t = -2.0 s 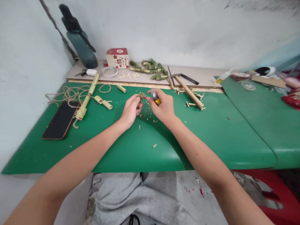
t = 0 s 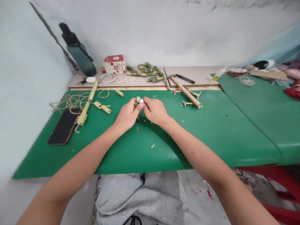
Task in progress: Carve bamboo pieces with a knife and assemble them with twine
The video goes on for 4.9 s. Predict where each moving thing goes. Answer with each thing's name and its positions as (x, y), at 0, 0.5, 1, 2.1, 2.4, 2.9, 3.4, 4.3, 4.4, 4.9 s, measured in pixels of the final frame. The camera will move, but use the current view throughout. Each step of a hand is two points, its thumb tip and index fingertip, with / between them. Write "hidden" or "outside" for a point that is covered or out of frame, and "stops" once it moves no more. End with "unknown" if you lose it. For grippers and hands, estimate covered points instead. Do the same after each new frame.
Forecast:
yellow utility knife: (143, 102) (143, 101) (141, 106) (142, 104) (143, 108) (142, 106) (152, 93) (143, 105) (143, 103) (161, 92)
left hand: (144, 103)/(139, 108) (147, 104)/(140, 104) (148, 105)/(140, 108) (151, 112)/(142, 103) (151, 115)/(144, 106) (153, 111)/(142, 107) (150, 107)/(142, 105) (151, 108)/(142, 108) (150, 106)/(141, 107) (148, 102)/(140, 105)
right hand: (141, 104)/(142, 107) (142, 103)/(144, 107) (141, 107)/(142, 112) (141, 106)/(141, 110) (141, 110)/(140, 111) (142, 106)/(141, 109) (149, 93)/(150, 101) (143, 107)/(144, 110) (142, 105)/(143, 110) (159, 86)/(157, 94)

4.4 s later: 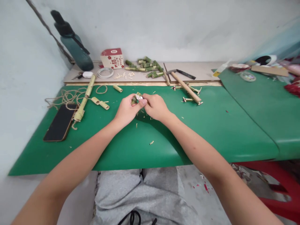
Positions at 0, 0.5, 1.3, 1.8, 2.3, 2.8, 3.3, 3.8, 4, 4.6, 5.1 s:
yellow utility knife: (142, 99) (161, 87) (143, 101) (166, 78) (145, 95) (143, 102) (143, 104) (142, 101) (142, 98) (143, 97) (142, 102)
left hand: (150, 101)/(140, 103) (148, 98)/(139, 100) (153, 108)/(142, 102) (150, 100)/(144, 99) (148, 101)/(143, 94) (148, 103)/(145, 95) (149, 106)/(145, 97) (148, 103)/(141, 104) (148, 101)/(142, 102) (148, 103)/(141, 98) (148, 105)/(143, 98)
right hand: (141, 101)/(142, 105) (159, 80)/(157, 89) (140, 102)/(142, 105) (162, 77)/(159, 88) (141, 94)/(148, 102) (141, 103)/(145, 108) (140, 105)/(145, 109) (140, 102)/(144, 107) (140, 99)/(143, 105) (140, 94)/(147, 104) (138, 103)/(143, 109)

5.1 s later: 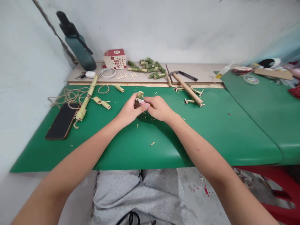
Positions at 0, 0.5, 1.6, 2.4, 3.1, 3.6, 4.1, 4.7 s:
yellow utility knife: (144, 103) (143, 101) (156, 88) (154, 90) (144, 98) (144, 102) (144, 101) (150, 91)
left hand: (150, 105)/(145, 98) (150, 102)/(141, 104) (146, 100)/(143, 99) (143, 99)/(136, 97) (143, 98)/(143, 97) (145, 105)/(146, 99) (149, 102)/(141, 104) (149, 100)/(139, 106)
right hand: (140, 104)/(145, 109) (141, 102)/(144, 107) (154, 84)/(160, 96) (151, 87)/(158, 97) (140, 98)/(149, 105) (140, 103)/(147, 109) (140, 101)/(147, 107) (147, 90)/(150, 100)

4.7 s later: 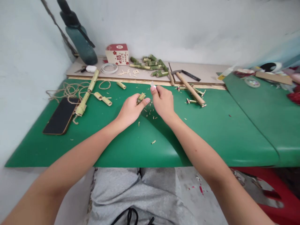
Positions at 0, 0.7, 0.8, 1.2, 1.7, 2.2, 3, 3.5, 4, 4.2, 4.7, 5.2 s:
short green bamboo piece: (141, 98) (142, 97) (142, 97) (142, 95) (140, 96) (137, 94) (141, 98) (142, 100) (142, 95) (140, 93) (137, 90) (135, 88)
yellow utility knife: (153, 89) (146, 100) (146, 101) (145, 99) (145, 97) (150, 93) (145, 101) (157, 87) (153, 90) stops
left hand: (152, 98)/(141, 104) (153, 102)/(146, 99) (153, 103)/(146, 101) (154, 101)/(140, 104) (150, 98)/(138, 104) (151, 96)/(140, 99) (153, 104)/(142, 104) (152, 100)/(143, 107) (145, 93)/(146, 101) (143, 91)/(145, 96) (140, 87)/(136, 89) (131, 82)/(132, 88)
right hand: (151, 88)/(153, 98) (142, 101)/(148, 107) (142, 101)/(149, 107) (143, 99)/(147, 106) (144, 95)/(148, 103) (146, 92)/(154, 101) (145, 103)/(147, 108) (155, 82)/(159, 96) (150, 87)/(157, 98) stops

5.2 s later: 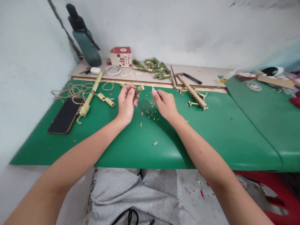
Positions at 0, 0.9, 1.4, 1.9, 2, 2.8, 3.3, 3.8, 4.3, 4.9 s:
short green bamboo piece: (138, 90) (143, 93) (144, 93) (138, 93) (140, 92) (137, 94) (140, 99) (140, 99) (140, 99) (142, 97)
yellow utility knife: (155, 92) (151, 95) (153, 93) (153, 94) (154, 94) (157, 92) (149, 98) (151, 98) (148, 102) (156, 93)
left hand: (135, 84)/(135, 89) (143, 89)/(139, 93) (149, 97)/(145, 91) (141, 89)/(142, 90) (146, 91)/(145, 91) (141, 84)/(140, 91) (141, 89)/(144, 95) (144, 87)/(143, 93) (144, 88)/(145, 88) (149, 95)/(139, 96)
right hand: (152, 90)/(159, 101) (148, 94)/(154, 103) (150, 93)/(157, 102) (150, 93)/(156, 102) (151, 93)/(156, 102) (155, 91)/(160, 101) (145, 98)/(152, 105) (146, 97)/(154, 104) (143, 102)/(150, 108) (153, 92)/(158, 101)

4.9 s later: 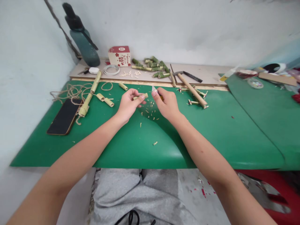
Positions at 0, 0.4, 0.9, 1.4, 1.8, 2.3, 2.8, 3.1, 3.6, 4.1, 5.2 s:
short green bamboo piece: (141, 97) (139, 95) (141, 94) (144, 97) (143, 97) (144, 97) (146, 100) (146, 101) (145, 97) (141, 96) (143, 95)
yellow utility knife: (155, 92) (153, 93) (149, 97) (150, 100) (150, 101) (149, 102) (151, 105) (151, 105) (149, 101) stops
left hand: (148, 94)/(138, 96) (147, 94)/(144, 91) (152, 97)/(147, 89) (154, 101)/(151, 94) (155, 102)/(147, 96) (156, 102)/(149, 97) (157, 105)/(153, 101) (157, 107)/(154, 102) (155, 105)/(146, 103) (156, 102)/(148, 97) (156, 103)/(149, 98)
right hand: (152, 91)/(157, 100) (147, 95)/(151, 97) (146, 98)/(148, 102) (146, 102)/(149, 105) (147, 103)/(149, 106) (145, 103)/(152, 108) (145, 105)/(154, 110) (146, 106)/(155, 110) (145, 103)/(151, 107) (144, 102)/(151, 108) (143, 103)/(146, 108)

